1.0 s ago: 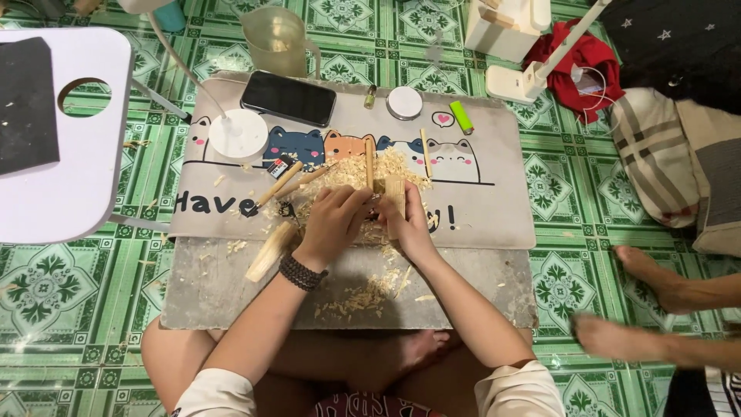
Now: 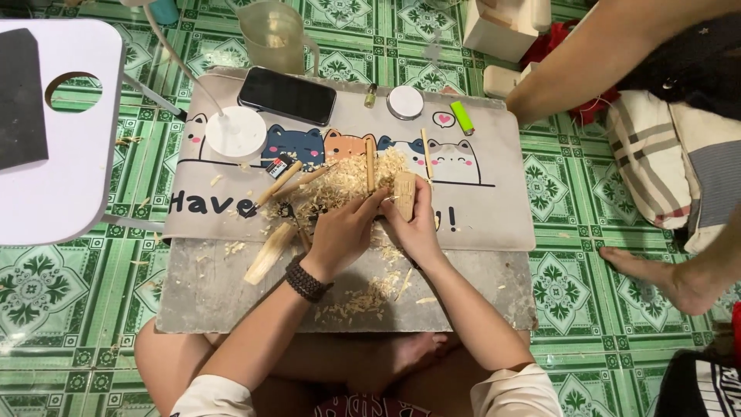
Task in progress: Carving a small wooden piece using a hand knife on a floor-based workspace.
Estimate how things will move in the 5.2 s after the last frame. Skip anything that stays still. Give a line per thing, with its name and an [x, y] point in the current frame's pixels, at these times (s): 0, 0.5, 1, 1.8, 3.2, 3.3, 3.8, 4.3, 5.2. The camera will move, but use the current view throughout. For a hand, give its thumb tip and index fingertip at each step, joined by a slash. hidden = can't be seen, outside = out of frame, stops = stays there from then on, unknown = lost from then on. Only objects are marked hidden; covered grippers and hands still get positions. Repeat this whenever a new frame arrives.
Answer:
left hand: [371, 213]/[390, 190] [368, 211]/[389, 192] [364, 212]/[383, 198] [380, 207]/[380, 196] [373, 213]/[374, 215] [373, 212]/[374, 215] [370, 211]/[370, 218] [372, 207]/[372, 215] [367, 209]/[365, 213]
right hand: [382, 206]/[404, 175] [378, 201]/[401, 177] [382, 198]/[403, 181] [393, 189]/[405, 174] [383, 201]/[396, 187] [380, 201]/[395, 188] [376, 200]/[390, 198] [376, 195]/[388, 196] [377, 205]/[384, 194]

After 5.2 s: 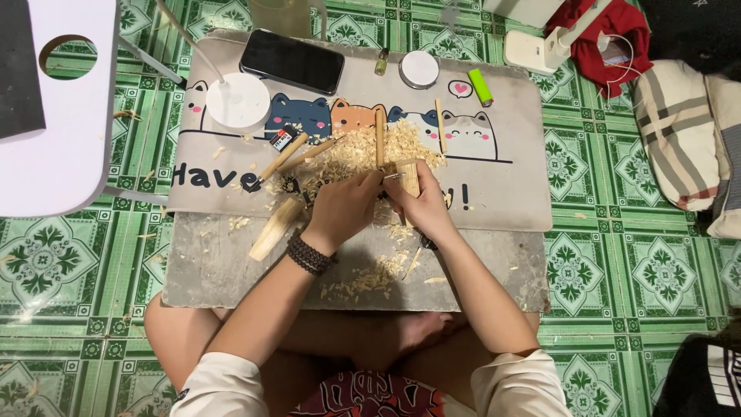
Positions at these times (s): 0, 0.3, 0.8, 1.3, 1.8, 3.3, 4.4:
small pale wooden block: [408, 184] [406, 188] [408, 181] [409, 184] [408, 178] [413, 174] [378, 191]
left hand: [376, 186]/[374, 190] [379, 187]/[375, 189] [380, 189]/[378, 189] [374, 191]/[384, 191] [389, 183]/[383, 185] [370, 170]/[371, 166] [356, 160]/[362, 159]
right hand: [386, 183]/[395, 170] [393, 176]/[398, 162] [386, 183]/[399, 162] [378, 180]/[394, 177] [389, 171]/[403, 162] [387, 175]/[411, 152] [366, 203]/[372, 178]

